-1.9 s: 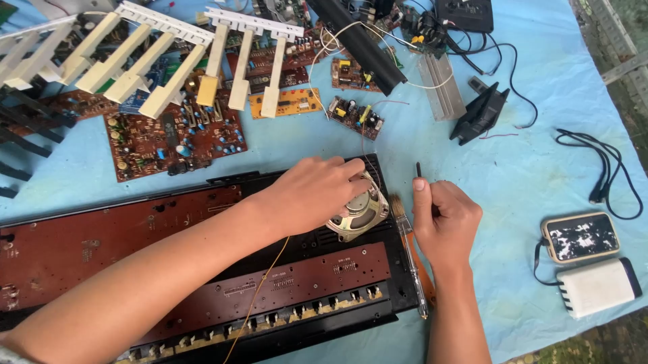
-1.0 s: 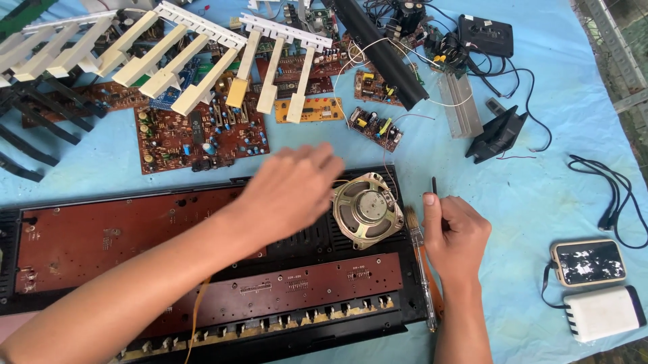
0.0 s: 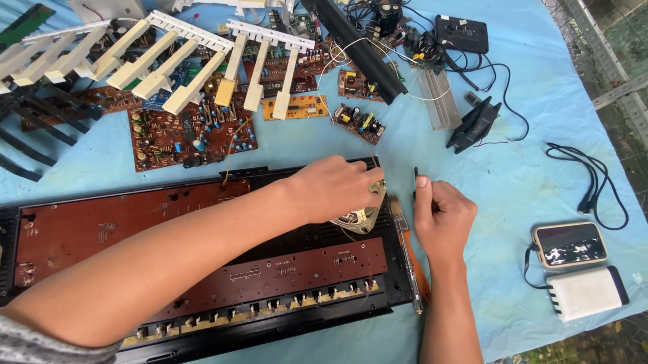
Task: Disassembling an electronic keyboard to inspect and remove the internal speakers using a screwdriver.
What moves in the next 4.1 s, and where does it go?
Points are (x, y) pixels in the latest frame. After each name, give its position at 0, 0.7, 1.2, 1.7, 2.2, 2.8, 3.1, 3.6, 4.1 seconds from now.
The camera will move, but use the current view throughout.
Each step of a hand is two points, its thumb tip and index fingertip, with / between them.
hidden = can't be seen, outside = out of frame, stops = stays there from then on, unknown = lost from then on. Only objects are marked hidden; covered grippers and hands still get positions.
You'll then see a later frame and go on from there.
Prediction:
left hand: (342, 187)/(372, 197) (344, 197)/(357, 184) (341, 187)/(347, 185) (350, 182)/(353, 180) (356, 207)/(353, 183) (353, 207)/(349, 185) stops

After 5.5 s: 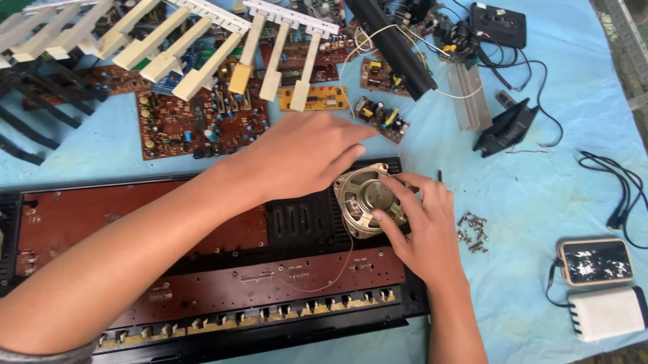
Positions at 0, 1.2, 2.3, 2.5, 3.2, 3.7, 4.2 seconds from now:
left hand: (359, 146)/(366, 138) (332, 193)/(334, 176) stops
right hand: (378, 205)/(381, 177) (370, 214)/(379, 179) (370, 216)/(386, 183) (371, 216)/(387, 184) (371, 218)/(388, 182) (372, 217)/(388, 182) (498, 199)/(481, 188)

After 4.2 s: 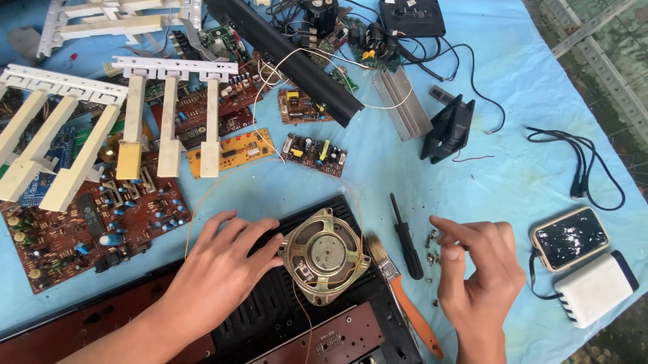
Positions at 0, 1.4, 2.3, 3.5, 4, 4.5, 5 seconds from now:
right hand: (454, 241)/(435, 224) (334, 276)/(331, 237) (330, 275)/(329, 238) (330, 282)/(334, 237) (332, 291)/(337, 233) (505, 212)/(477, 223) (473, 254)/(472, 250)

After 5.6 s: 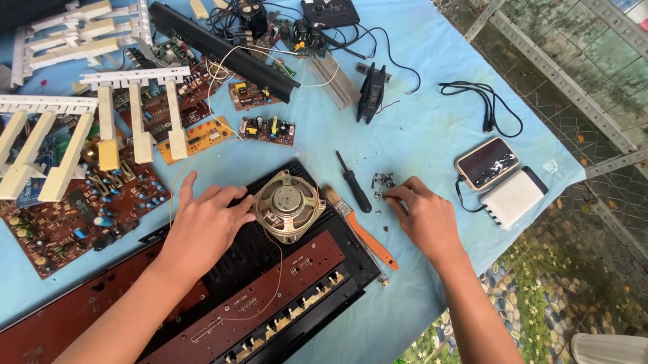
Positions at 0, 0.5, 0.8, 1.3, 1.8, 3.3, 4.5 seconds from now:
small metal screw: (384, 195) (334, 201) (321, 201) stops
small metal screw: hidden hidden hidden hidden hidden (376, 197) (280, 171)
right hand: (391, 200)/(391, 198) (342, 197)/(335, 199) (325, 194)/(322, 197) (328, 195)/(330, 200) (331, 197)/(330, 199) (382, 198)/(382, 200) (281, 165)/(284, 168)

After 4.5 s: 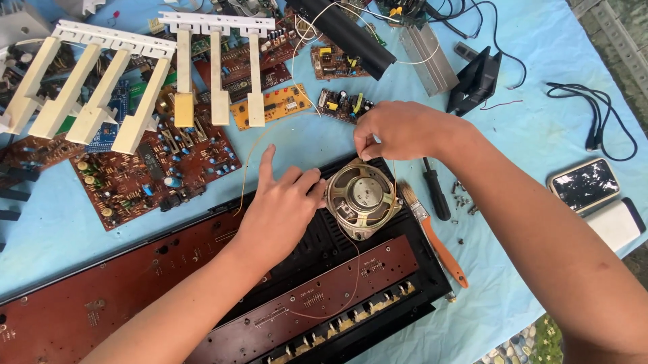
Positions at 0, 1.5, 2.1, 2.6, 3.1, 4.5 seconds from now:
right hand: (365, 152)/(365, 155) (365, 153)/(372, 162) (360, 152)/(372, 162) (368, 157)/(372, 159) (367, 157)/(377, 162) (371, 150)/(368, 154)

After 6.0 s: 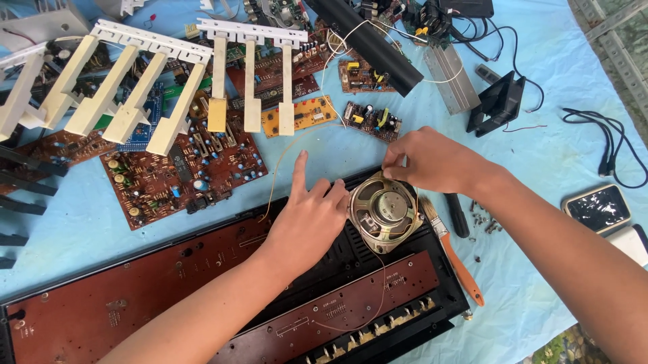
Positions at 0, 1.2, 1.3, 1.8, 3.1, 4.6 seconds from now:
right hand: (389, 169)/(387, 172) (395, 172)/(401, 177) (398, 173)/(402, 178) (398, 172)/(403, 178) (385, 172)/(389, 168) (507, 222)/(505, 217)

